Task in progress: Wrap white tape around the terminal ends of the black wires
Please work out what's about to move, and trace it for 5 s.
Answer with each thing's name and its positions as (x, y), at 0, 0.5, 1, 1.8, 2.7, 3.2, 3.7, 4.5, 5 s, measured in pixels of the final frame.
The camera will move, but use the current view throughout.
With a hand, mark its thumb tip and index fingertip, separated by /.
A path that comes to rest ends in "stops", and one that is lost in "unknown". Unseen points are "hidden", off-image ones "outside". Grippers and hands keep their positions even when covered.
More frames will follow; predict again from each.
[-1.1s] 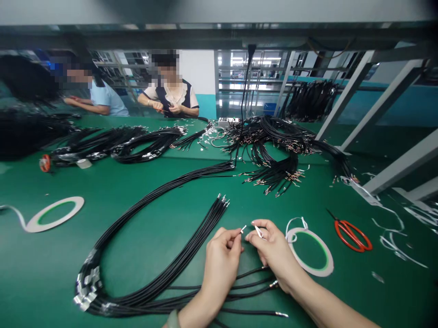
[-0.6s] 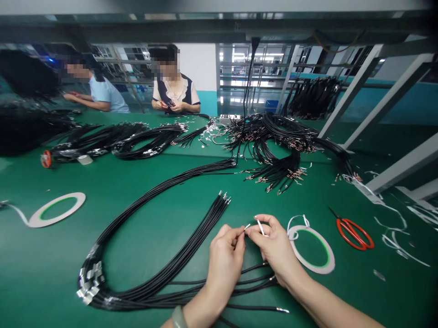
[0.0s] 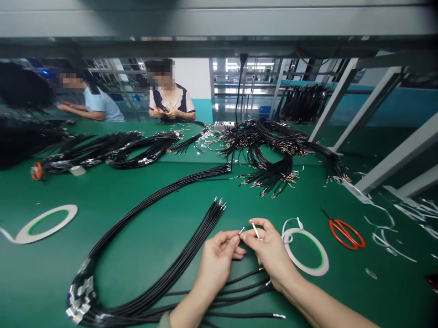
white tape strip: (255, 231) (256, 230) (255, 225) (253, 227) (256, 221) (265, 221) (239, 262) (259, 227) (261, 228)
black wire with metal terminal: (240, 233) (241, 234) (240, 234) (233, 255) hidden hidden hidden hidden hidden
bundle of black wires with white labels: (83, 292) (83, 292) (83, 292) (83, 292) (83, 292) (83, 292) (74, 299) (67, 296) (66, 298)
left hand: (244, 237)/(243, 235) (245, 238)/(244, 235) (243, 236)/(235, 228) (243, 238)/(230, 238) outside/(285, 298) outside/(231, 294) (141, 303)/(150, 282) (193, 244)/(195, 247) (195, 250)/(193, 253)
right hand: (243, 230)/(252, 223) (244, 230)/(252, 222) (248, 224)/(253, 220) (245, 228)/(250, 219) (256, 224)/(256, 218) (263, 221)/(258, 217) (240, 264)/(236, 252) (258, 227)/(256, 221) (259, 228)/(258, 222)

